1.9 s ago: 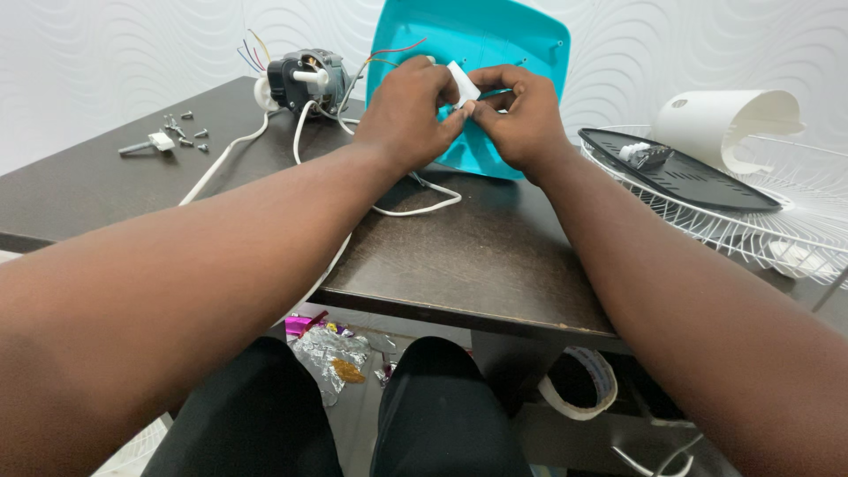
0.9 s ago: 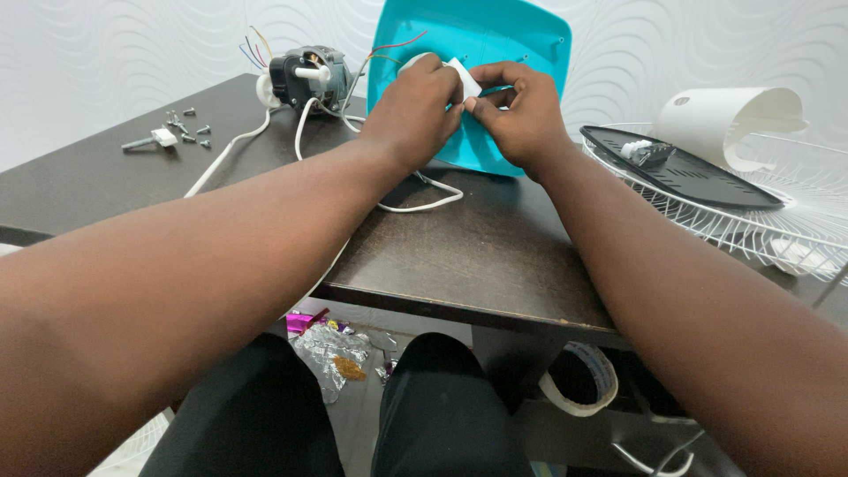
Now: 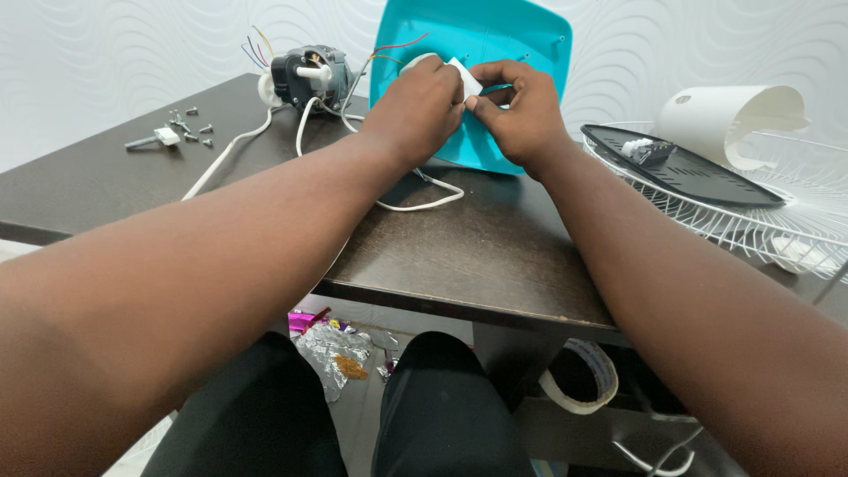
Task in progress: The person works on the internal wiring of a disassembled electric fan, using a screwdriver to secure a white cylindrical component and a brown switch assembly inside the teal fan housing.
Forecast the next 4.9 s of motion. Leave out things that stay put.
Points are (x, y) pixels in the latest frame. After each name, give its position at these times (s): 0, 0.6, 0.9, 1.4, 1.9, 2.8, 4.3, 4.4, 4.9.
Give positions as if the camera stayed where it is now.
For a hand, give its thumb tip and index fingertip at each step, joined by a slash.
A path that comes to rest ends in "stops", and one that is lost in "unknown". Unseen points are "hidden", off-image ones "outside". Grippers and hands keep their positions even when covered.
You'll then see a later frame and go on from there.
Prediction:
yellow screwdriver: hidden (408, 158) (408, 158) (400, 158) (423, 162) (526, 98) (526, 95) (524, 92) (514, 114)
left hand: (460, 107)/(450, 97) (426, 48)/(416, 45) (420, 53)/(410, 49) (386, 32)/(371, 33) (392, 41)/(375, 25) (428, 114)/(436, 41) (452, 120)/(457, 65) stops
right hand: (469, 103)/(470, 77) (473, 92)/(485, 82) (427, 142)/(455, 154) (431, 171)/(439, 170) (465, 182)/(475, 177) (490, 91)/(494, 92) (490, 95)/(498, 90) (483, 90)/(494, 91) (487, 115)/(501, 101)

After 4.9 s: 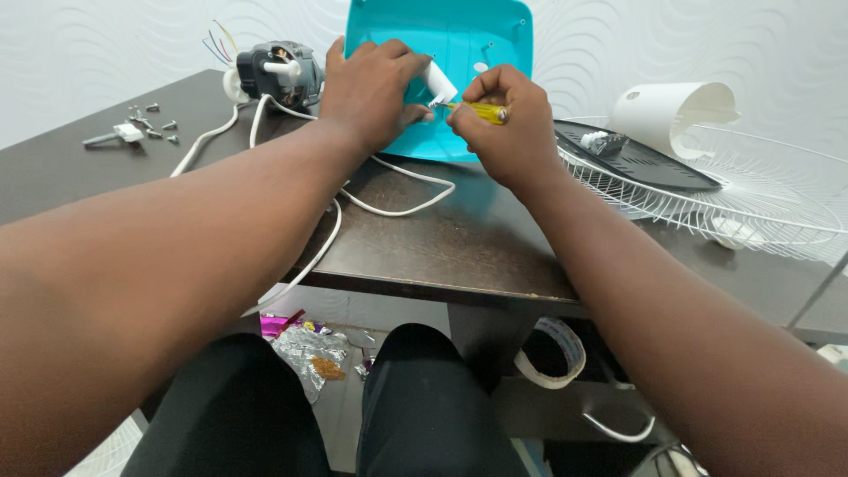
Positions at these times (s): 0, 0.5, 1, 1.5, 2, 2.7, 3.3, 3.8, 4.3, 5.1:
left hand: (424, 119)/(426, 61) (397, 81)/(423, 64) (393, 80)/(420, 67) (380, 92)/(418, 66) (378, 95)/(417, 68) (378, 97)/(418, 68) (378, 98)/(419, 68) (381, 99)/(421, 66) (381, 100)/(422, 66) (398, 84)/(405, 74)
right hand: (456, 112)/(469, 99) (456, 115)/(468, 107) (447, 93)/(474, 117) (460, 120)/(456, 113) (440, 101)/(470, 112) (439, 100)/(462, 110) (446, 106)/(456, 102) (434, 105)/(451, 102) (450, 96)/(476, 123) (438, 94)/(451, 106)

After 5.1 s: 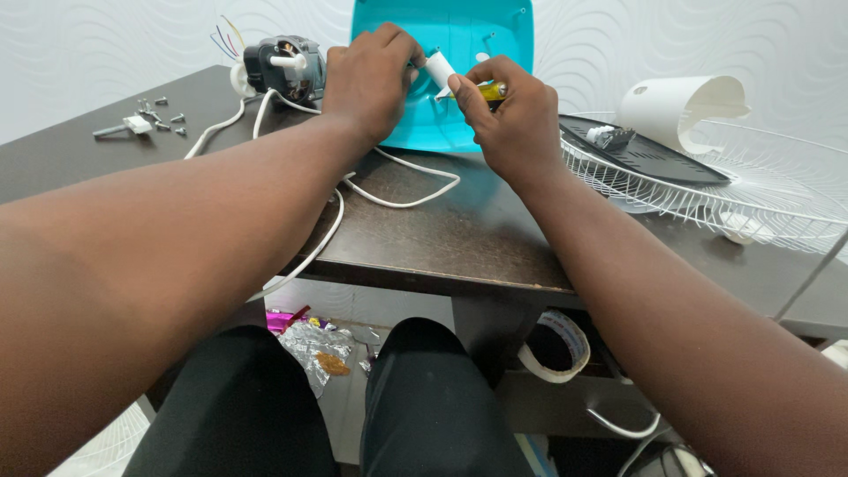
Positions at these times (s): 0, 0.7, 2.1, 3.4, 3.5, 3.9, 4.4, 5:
white cylindrical capacitor: (441, 70) (446, 70) (459, 81) stops
yellow screwdriver: (486, 93) (486, 92) (485, 88) (468, 96) (474, 87) (483, 89) stops
left hand: (411, 72)/(417, 62) (415, 82)/(420, 71) (401, 87)/(424, 75) (432, 106)/(407, 87) (433, 107)/(408, 88) (431, 107)/(412, 83) (411, 104)/(417, 79) (399, 96)/(421, 76)
right hand: (451, 80)/(464, 93) (452, 82)/(464, 97) (453, 75)/(478, 74) (452, 96)/(465, 82) (448, 82)/(472, 82) (458, 73)/(485, 82) (458, 91)/(486, 95) (455, 87)/(491, 87)

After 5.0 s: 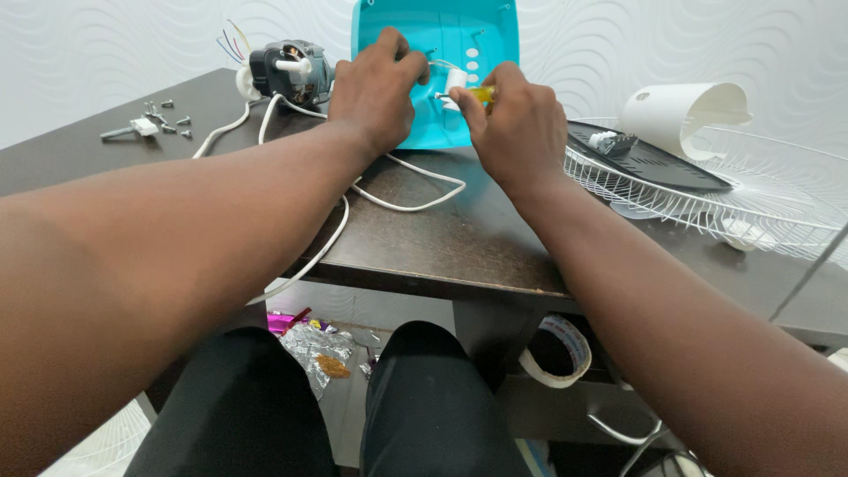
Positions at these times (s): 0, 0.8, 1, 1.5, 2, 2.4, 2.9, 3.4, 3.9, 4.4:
teal fan housing: (433, 66) (436, 67) (439, 68) (441, 68) (448, 72) stops
yellow screwdriver: (480, 94) (482, 101) (484, 99) (478, 100) (491, 105) (489, 97) (490, 104) (499, 106) (492, 100) (485, 95)
left hand: (398, 101)/(419, 81) (401, 87)/(432, 65) (397, 67)/outside (379, 57)/(367, 43) (383, 60)/(374, 46) (385, 63)/(374, 42) (385, 62)/(377, 42) (374, 42)/(367, 28) (377, 45)/(382, 34) (377, 45)/(376, 29)
right hand: (453, 93)/(489, 94) (462, 95)/(484, 92) (463, 95)/(485, 95) (467, 101)/(481, 92) (479, 85)/(503, 110) (472, 90)/(491, 92) (466, 84)/(495, 120) (495, 97)/(497, 106) (476, 100)/(476, 100) (470, 94)/(473, 92)

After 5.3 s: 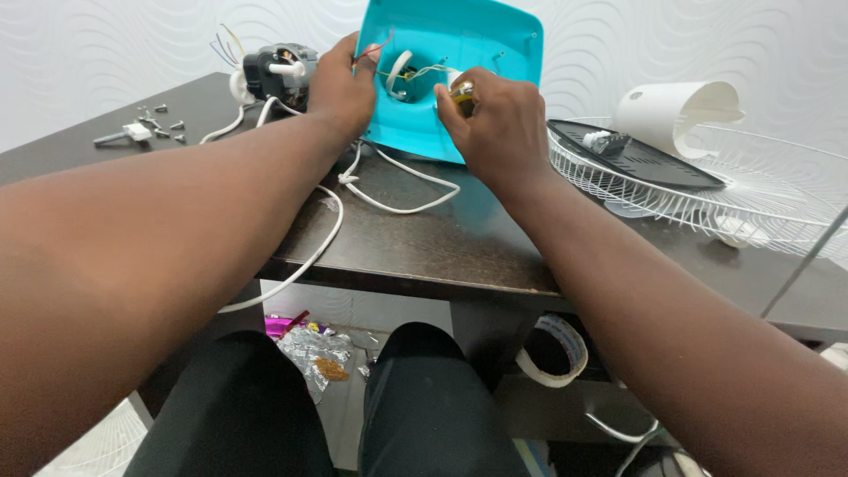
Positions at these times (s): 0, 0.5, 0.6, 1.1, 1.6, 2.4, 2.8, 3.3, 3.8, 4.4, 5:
yellow screwdriver: (462, 93) (470, 91) (481, 95) (519, 110) (526, 109) (526, 101) (526, 98) (527, 98) (460, 104) (426, 145) (433, 153)
left hand: (376, 51)/(379, 37) (379, 52)/(379, 36) (382, 56)/(379, 39) (379, 53)/(358, 43) (351, 40)/(354, 48) (366, 77)/(348, 56) (371, 77)/(341, 54) (375, 64)/(349, 52) (374, 65)/(351, 53) (389, 48)/outside (449, 94)/(450, 84)
right hand: (434, 93)/(458, 95) (445, 78)/(471, 108) (456, 80)/(477, 106) (516, 67)/(515, 99) (517, 82)/(519, 109) (510, 78)/(511, 104) (509, 75)/(508, 105) (508, 75)/(509, 107) (434, 120)/(461, 129) (417, 167)/(440, 157) (424, 169)/(438, 154)

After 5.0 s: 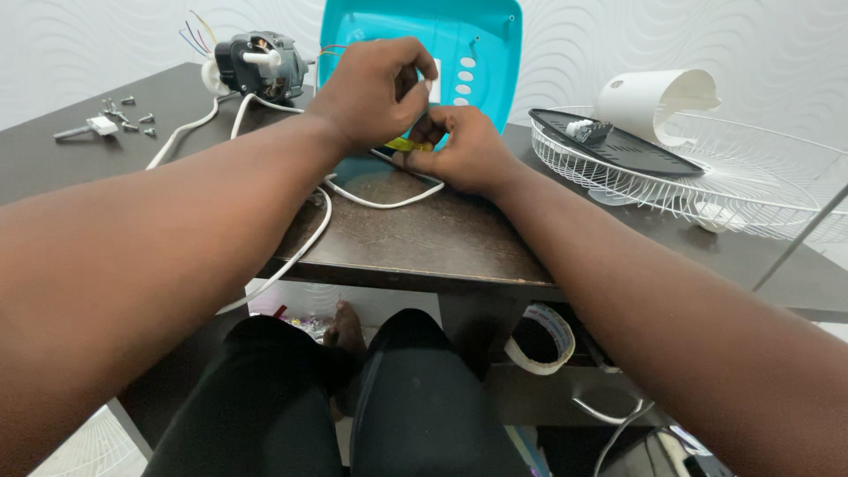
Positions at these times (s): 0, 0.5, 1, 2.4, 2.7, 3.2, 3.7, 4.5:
small white plastic clip: hidden hidden (423, 121) (457, 105) (490, 87) (547, 69) (553, 113) hidden
left hand: (423, 84)/(424, 74) (421, 103)/(415, 99) (417, 116)/(413, 112) (448, 112)/(435, 107) (486, 93)/(474, 89) (547, 75)/(539, 79) (551, 122)/(551, 108) (544, 118)/(549, 92)
right hand: (399, 163)/(414, 147) (418, 150)/(421, 145) (427, 128)/(432, 140) (467, 103)/(475, 125) (502, 84)/(499, 113) (558, 65)/(567, 78) (556, 131)/(583, 129) (563, 108)/(599, 97)

